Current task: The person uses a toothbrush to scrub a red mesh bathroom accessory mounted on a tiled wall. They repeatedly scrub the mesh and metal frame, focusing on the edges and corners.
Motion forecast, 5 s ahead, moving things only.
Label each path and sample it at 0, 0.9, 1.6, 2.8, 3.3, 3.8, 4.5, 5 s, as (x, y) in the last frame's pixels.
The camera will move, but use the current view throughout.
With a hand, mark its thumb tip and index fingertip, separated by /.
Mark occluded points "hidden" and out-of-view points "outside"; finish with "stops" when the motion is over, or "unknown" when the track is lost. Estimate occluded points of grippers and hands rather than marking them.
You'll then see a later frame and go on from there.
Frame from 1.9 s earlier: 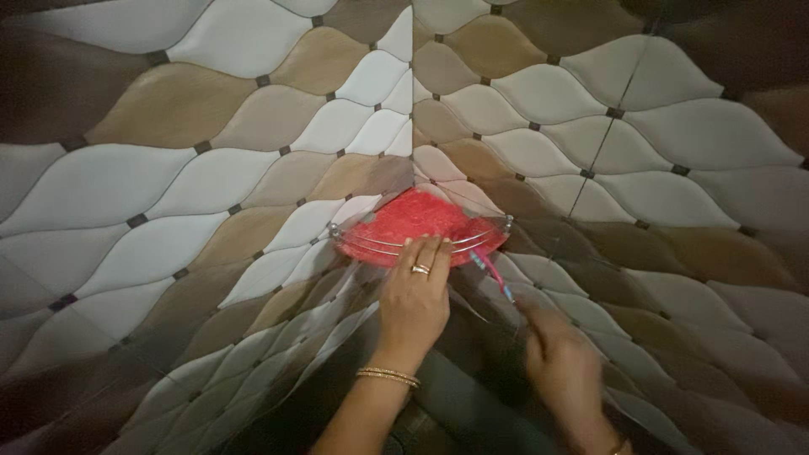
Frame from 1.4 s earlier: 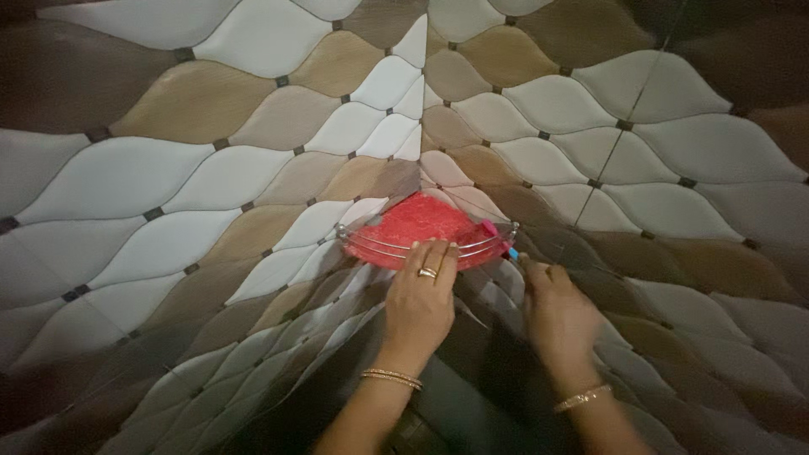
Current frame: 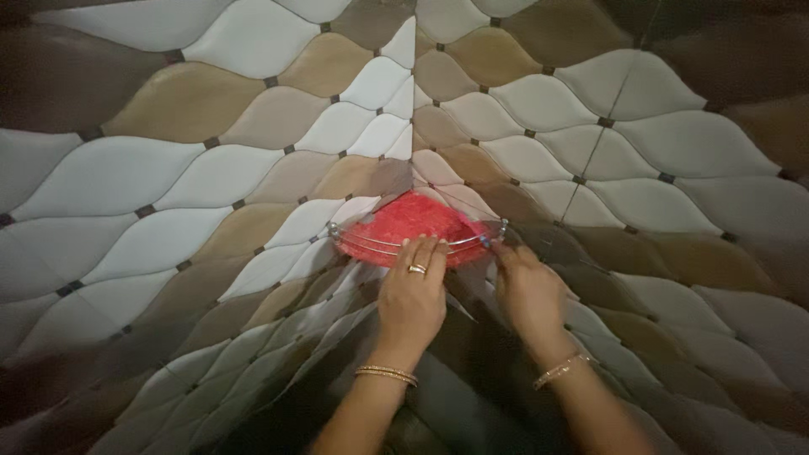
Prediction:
pink and blue toothbrush: (487, 241) (497, 256) (499, 269) (475, 293) (478, 290) (516, 283) (514, 284) (478, 302)
right hand: (502, 265)/(496, 244) (518, 277)/(510, 262) (528, 291)/(517, 274) (502, 319)/(496, 301) (503, 321)/(495, 300) (531, 312)/(530, 297) (523, 310)/(527, 294) (486, 334)/(489, 318)

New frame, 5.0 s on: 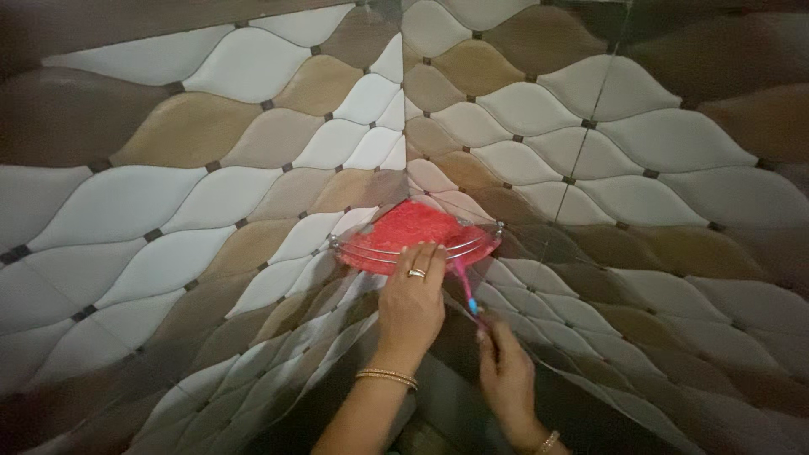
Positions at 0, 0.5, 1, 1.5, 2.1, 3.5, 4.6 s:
pink and blue toothbrush: (471, 303) (503, 286) (491, 289) (487, 296) (493, 291) (493, 282) (470, 307)
right hand: (481, 333)/(483, 318) (516, 310)/(518, 297) (507, 318)/(508, 305) (502, 325)/(500, 310) (491, 320)/(492, 308) (487, 301)/(478, 320) (477, 327)/(481, 331)

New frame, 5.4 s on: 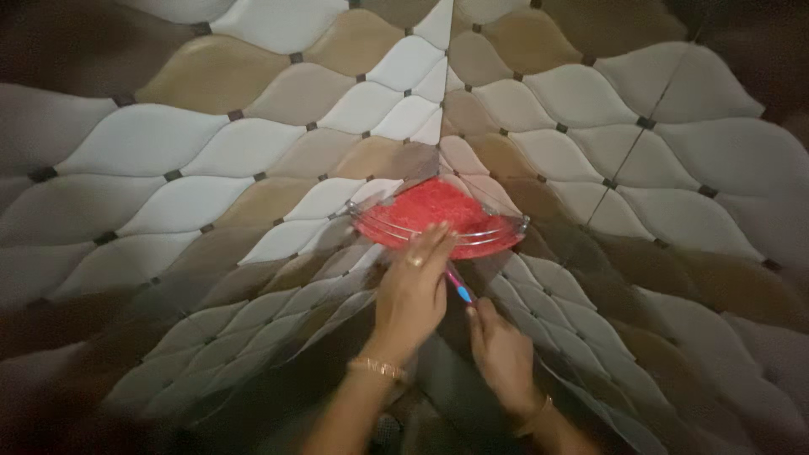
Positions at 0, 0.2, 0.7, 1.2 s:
pink and blue toothbrush: (463, 292) (455, 298) (435, 288) (431, 289)
left hand: (438, 272)/(448, 236) (428, 286)/(424, 268) (443, 295)/(450, 295) (434, 292)/(443, 302)
right hand: (471, 312)/(479, 316) (467, 318)/(475, 320) (447, 314)/(444, 303) (439, 313)/(430, 327)

